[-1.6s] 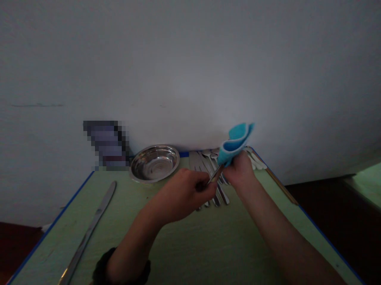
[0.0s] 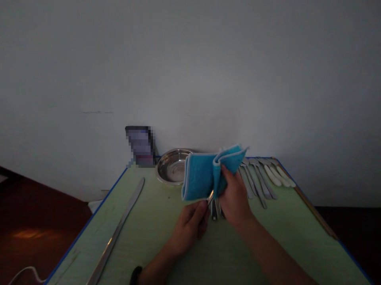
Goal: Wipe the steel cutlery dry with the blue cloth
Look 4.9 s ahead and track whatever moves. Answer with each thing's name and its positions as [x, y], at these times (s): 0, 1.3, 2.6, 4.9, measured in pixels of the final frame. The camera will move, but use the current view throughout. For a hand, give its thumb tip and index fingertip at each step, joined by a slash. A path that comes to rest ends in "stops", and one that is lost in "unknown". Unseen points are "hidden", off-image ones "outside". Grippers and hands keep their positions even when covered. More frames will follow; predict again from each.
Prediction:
blue cloth: hidden [210, 176] [217, 179] [259, 164]
steel table knife: [213, 191] [213, 188] [217, 190] [226, 205]
left hand: [206, 202]/[204, 222] [208, 202]/[211, 215] [208, 206]/[205, 228] [214, 228]/[208, 242]

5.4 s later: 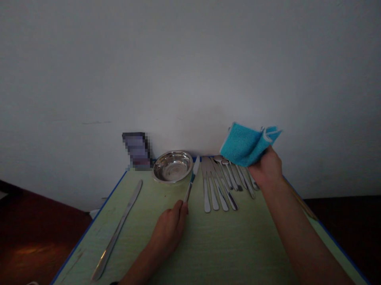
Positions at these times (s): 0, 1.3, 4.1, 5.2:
blue cloth: [249, 145] [236, 185] [238, 188] [237, 147]
steel table knife: [190, 188] [194, 174] [196, 180] [196, 180]
steel table knife: [121, 225] [121, 225] [130, 207] [194, 181]
left hand: [186, 205]/[187, 213] [196, 192]/[193, 199] [155, 201]/[151, 191] [195, 176]/[195, 185]
right hand: [264, 138]/[258, 134] [246, 168]/[241, 172] [242, 169]/[242, 172] [251, 128]/[239, 126]

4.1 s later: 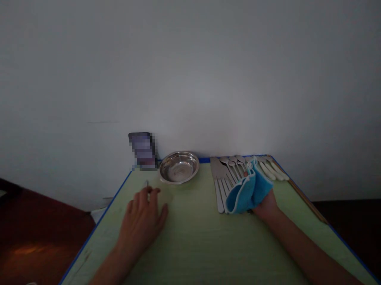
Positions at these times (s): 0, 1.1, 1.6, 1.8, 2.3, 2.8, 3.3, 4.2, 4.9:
blue cloth: [249, 190] [248, 148] [224, 144] [226, 145] [260, 148] [228, 150] [232, 149] [282, 160] [231, 161]
steel table knife: [137, 207] [203, 181] [212, 155] [222, 160] [236, 171] [225, 171] [224, 160] [242, 176] [227, 165]
left hand: [164, 203]/[159, 192] [209, 178]/[209, 187] [216, 158]/[216, 167] [220, 169]/[224, 172] [237, 180]/[226, 195] [226, 181]/[218, 193] [219, 166]/[218, 178] [223, 219]/[218, 199] [215, 184]/[210, 188]
right hand: [253, 171]/[252, 174] [263, 130]/[251, 127] [235, 139]/[227, 138] [234, 140]/[229, 142] [267, 132]/[266, 133] [239, 141]/[233, 142] [245, 142]/[239, 144] [267, 134]/[270, 138] [232, 149]/[234, 156]

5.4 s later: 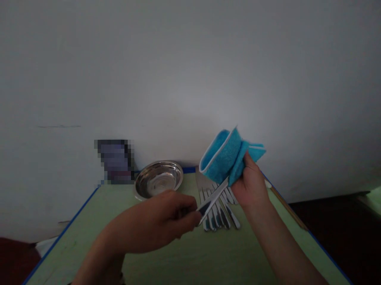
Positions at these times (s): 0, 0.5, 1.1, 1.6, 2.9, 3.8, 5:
blue cloth: [229, 156] [203, 168] [236, 148] [227, 155] [194, 161] [203, 161] [205, 168]
steel table knife: [223, 187] [201, 172] [185, 173] [208, 182] [193, 178] [202, 175] [205, 186]
left hand: [203, 217]/[189, 232] [202, 183]/[198, 198] [185, 179]/[182, 194] [208, 195]/[203, 206] [197, 182]/[192, 197] [203, 178]/[200, 193] [207, 196]/[201, 213]
right hand: [243, 149]/[236, 145] [206, 161]/[202, 165] [256, 141]/[242, 137] [230, 153]/[231, 144] [200, 175]/[202, 167] [210, 158]/[204, 152] [205, 163]/[200, 161]

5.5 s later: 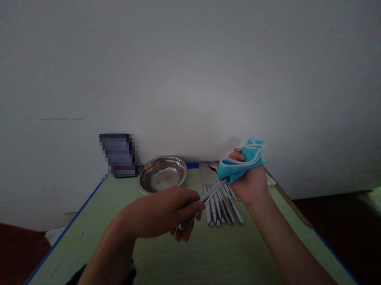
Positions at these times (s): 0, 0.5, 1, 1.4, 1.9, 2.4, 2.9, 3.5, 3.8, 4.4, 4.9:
blue cloth: [243, 162] [256, 156] [249, 160] [252, 158] [234, 165] [256, 159] [241, 165] [234, 165] [248, 159] [231, 164] [237, 163]
steel table knife: [214, 189] [221, 180] [220, 180] [219, 180] [213, 185] [222, 185] [215, 187] [210, 195] [213, 186] [207, 194] [215, 199]
left hand: [207, 205]/[198, 225] [219, 187]/[216, 204] [217, 187]/[215, 201] [217, 192]/[211, 204] [219, 194]/[215, 202] [213, 201]/[206, 215] [216, 198]/[209, 210] [200, 218]/[195, 220] [194, 219]/[196, 204] [188, 217]/[194, 222] [204, 235]/[204, 229]
right hand: [243, 147]/[243, 153] [261, 139]/[261, 147] [247, 145]/[248, 149] [253, 142]/[252, 146] [234, 152]/[233, 155] [261, 142]/[258, 149] [243, 148]/[242, 155] [233, 149]/[235, 157] [246, 144]/[250, 151] [235, 147]/[232, 154] [238, 144]/[237, 154]

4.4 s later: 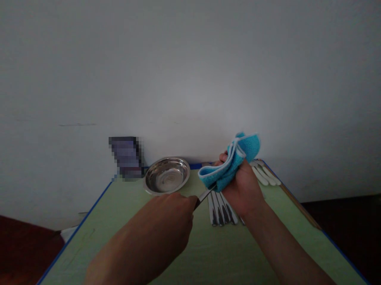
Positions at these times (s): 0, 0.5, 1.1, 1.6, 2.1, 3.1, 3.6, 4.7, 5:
blue cloth: [231, 163] [236, 162] [231, 166] [264, 154] [230, 164] [222, 151] [236, 157] [207, 176] [212, 174]
steel table knife: [208, 192] [216, 197] [212, 193] [221, 181] [212, 185] [210, 175] [215, 181] [200, 201] [203, 203]
left hand: [190, 215]/[195, 220] [205, 231]/[205, 226] [212, 206]/[199, 213] [205, 199]/[200, 207] [215, 190]/[211, 199] [210, 183]/[207, 191] [212, 190]/[209, 198] [200, 209]/[203, 219] [201, 212]/[205, 223]
right hand: [234, 146]/[231, 154] [237, 144]/[236, 153] [231, 149]/[231, 152] [271, 136]/[267, 141] [227, 152]/[228, 155] [225, 147]/[219, 143] [233, 147]/[236, 151] [219, 156]/[208, 161] [220, 153]/[210, 162]

